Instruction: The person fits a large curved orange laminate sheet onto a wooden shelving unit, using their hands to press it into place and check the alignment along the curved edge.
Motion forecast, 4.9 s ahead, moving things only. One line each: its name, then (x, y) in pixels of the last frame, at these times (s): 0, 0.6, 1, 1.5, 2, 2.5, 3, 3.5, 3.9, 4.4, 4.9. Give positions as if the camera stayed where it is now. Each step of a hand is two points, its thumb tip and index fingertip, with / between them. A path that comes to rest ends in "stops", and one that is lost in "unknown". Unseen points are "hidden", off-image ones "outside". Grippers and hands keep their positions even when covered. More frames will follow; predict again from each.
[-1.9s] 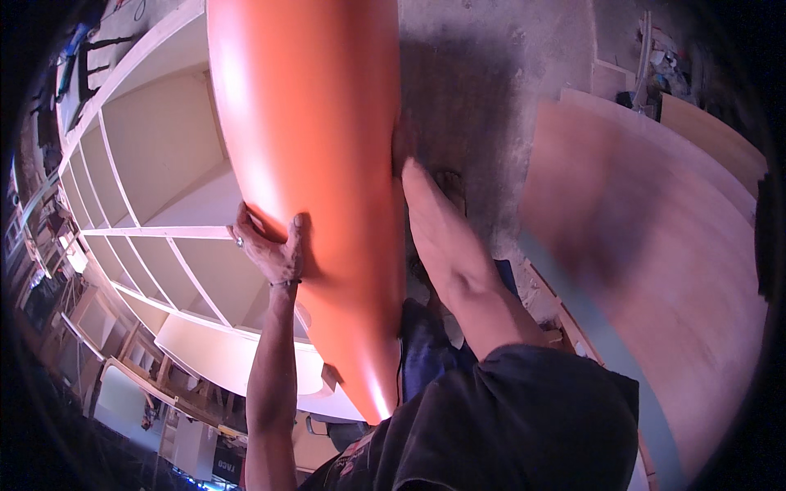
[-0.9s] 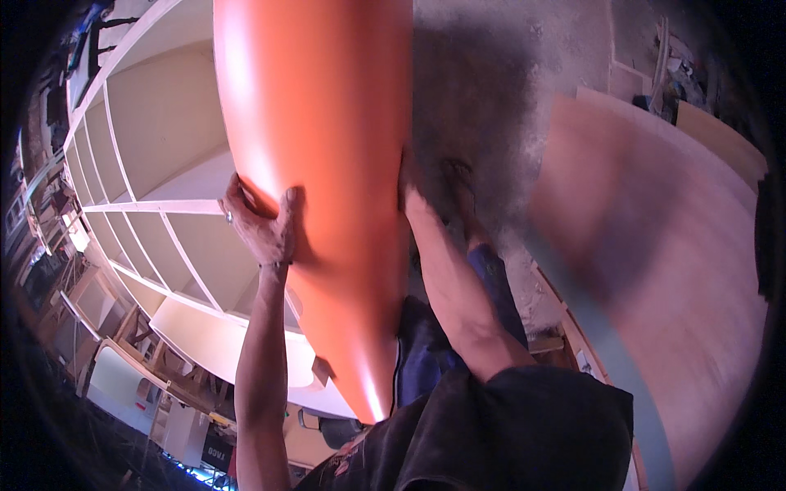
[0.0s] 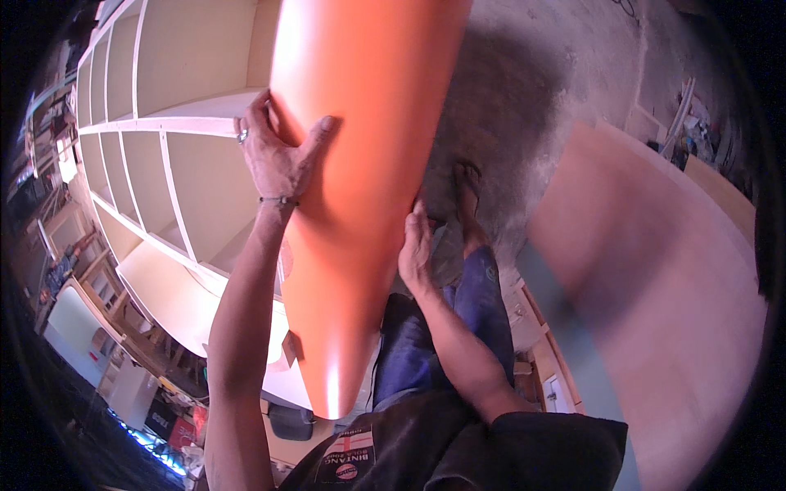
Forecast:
large curved orange laminate sheet: (352, 184) (355, 202) (382, 190) (354, 192) (379, 162) (366, 132) (365, 138) (361, 138) (366, 144) (357, 144) (369, 100)
left hand: (331, 121)/(272, 95) (345, 114)/(276, 86) (356, 115)/(288, 84) (341, 125)/(276, 95) (357, 121)/(292, 85) (342, 127)/(276, 99) (340, 134)/(278, 104) (335, 134)/(269, 108) (332, 127)/(270, 101) (329, 137)/(265, 112) (356, 6)/(291, 4)
right hand: (414, 211)/(415, 187) (428, 200)/(418, 179) (457, 163)/(445, 155) (427, 164)/(416, 154) (475, 106)/(445, 112) (417, 68)/(439, 72) (468, 43)/(448, 61) (427, 69)/(440, 76) (443, 51)/(435, 63) (449, 14)/(437, 26) (409, 46)/(437, 38)

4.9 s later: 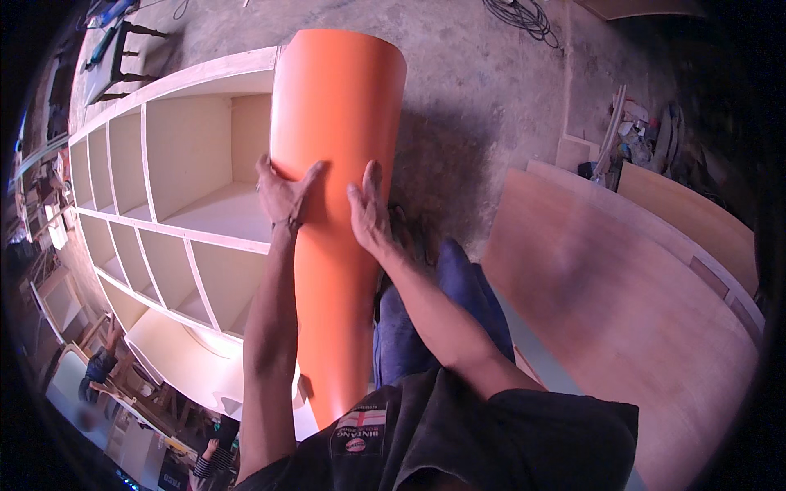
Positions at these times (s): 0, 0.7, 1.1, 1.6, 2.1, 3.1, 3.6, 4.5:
large curved orange laminate sheet: (334, 227) (339, 218) (336, 211) (345, 204) (340, 198) (338, 183) (338, 178) (338, 193)
left hand: (316, 164)/(271, 157) (329, 166)/(279, 163) (327, 171)/(279, 166) (329, 166)/(282, 163) (323, 173)/(280, 170) stops
right hand: (353, 186)/(372, 166) (399, 121)/(393, 123) (369, 136)/(384, 128) (402, 99)/(396, 105) (382, 88)/(394, 88) (397, 61)/(402, 65) (387, 81)/(394, 81) (393, 101)/(382, 108)

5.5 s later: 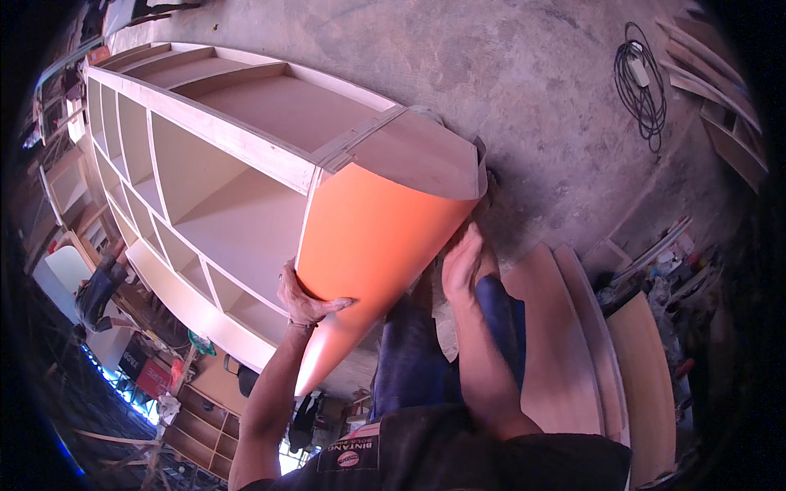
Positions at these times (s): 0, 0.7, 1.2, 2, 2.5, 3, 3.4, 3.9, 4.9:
large curved orange laminate sheet: (356, 276) (358, 276) (354, 274) (347, 282) (358, 291) (345, 289) (349, 282) (351, 296) (343, 287)
left hand: (354, 299)/(302, 260) (351, 298)/(300, 261) (347, 293)/(300, 260) (349, 280)/(302, 251) (336, 269)/(300, 249) (322, 262)/(292, 244) (321, 264)/(292, 239) (316, 256)/(293, 234) (272, 237)/(261, 207)
right hand: (477, 225)/(459, 208) (469, 232)/(453, 213) (459, 218)/(446, 206) (447, 215)/(435, 199) (402, 291)/(404, 268) (408, 269)/(399, 249) (410, 272)/(399, 253) (382, 327)/(382, 306) (375, 298)/(382, 284)

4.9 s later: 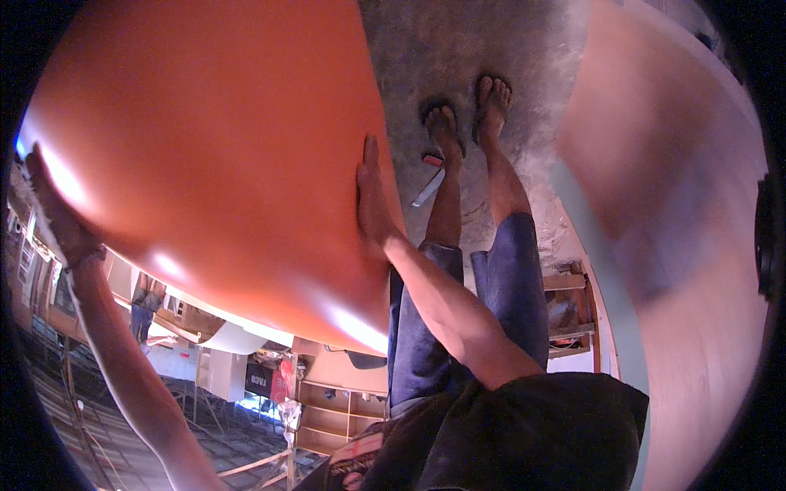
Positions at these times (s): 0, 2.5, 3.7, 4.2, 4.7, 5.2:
large curved orange laminate sheet: (239, 166) (265, 207) (349, 167) (244, 216) (177, 130) (171, 106)
right hand: (359, 169)/(371, 143) (379, 207)/(376, 194) (416, 188)/(421, 165) (306, 109)/(301, 85) (296, 19)/(299, 17) outside

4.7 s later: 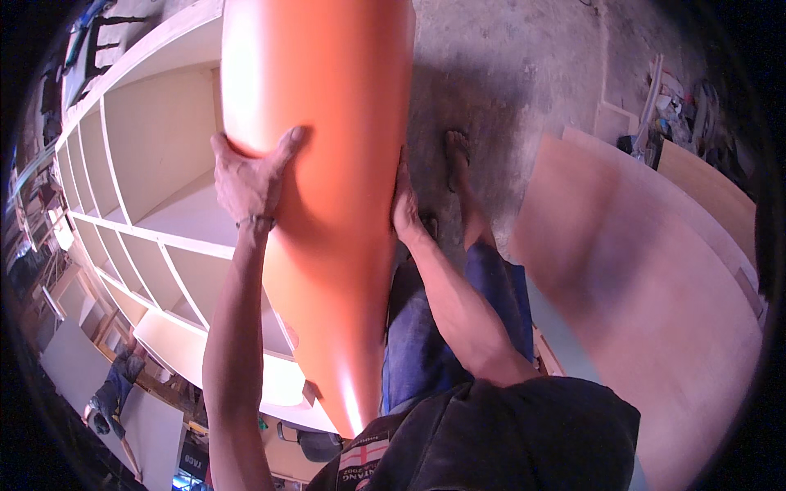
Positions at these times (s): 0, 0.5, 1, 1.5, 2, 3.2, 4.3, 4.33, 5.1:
large curved orange laminate sheet: (329, 184) (328, 168) (324, 167) (323, 161) (313, 145) (319, 134) (316, 141) stops
left hand: (294, 130)/(238, 141) (296, 138)/(242, 143) (305, 140)/(242, 152) (302, 144)/(238, 144) (288, 155)/(227, 148) (300, 159)/(238, 156) (298, 160)/(237, 158) (300, 160)/(239, 158) (309, 160)/(246, 163)
right hand: (405, 154)/(391, 147) (410, 121)/(395, 120) (414, 104)/(398, 106) (412, 97)/(397, 103) (412, 87)/(400, 92) unknown

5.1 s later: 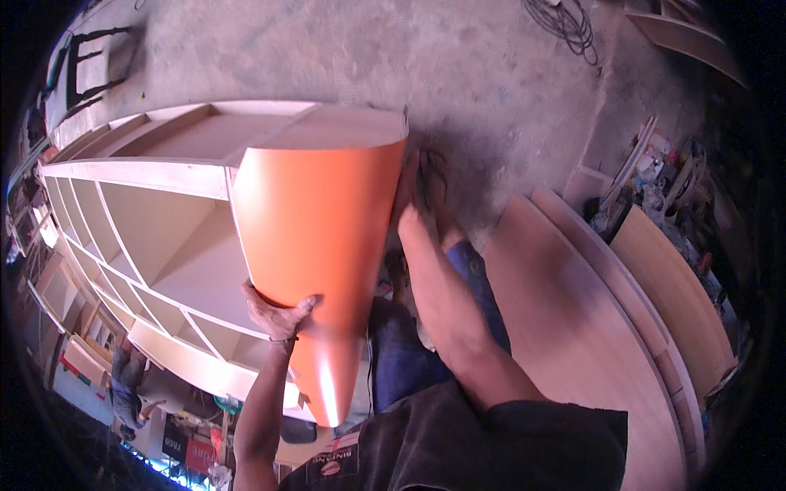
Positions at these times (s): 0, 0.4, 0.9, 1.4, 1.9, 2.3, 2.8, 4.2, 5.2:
large curved orange laminate sheet: (319, 270) (319, 289) (323, 344) (320, 270) (329, 275) (334, 271) (329, 285) (328, 311) (339, 362)
left hand: (316, 293)/(262, 279) (318, 302)/(262, 285) (323, 333)/(241, 308) (312, 299)/(259, 279) (324, 285)/(268, 269) (326, 293)/(267, 276) (322, 301)/(264, 285) (331, 258)/(268, 262) (463, 397)/(466, 389)

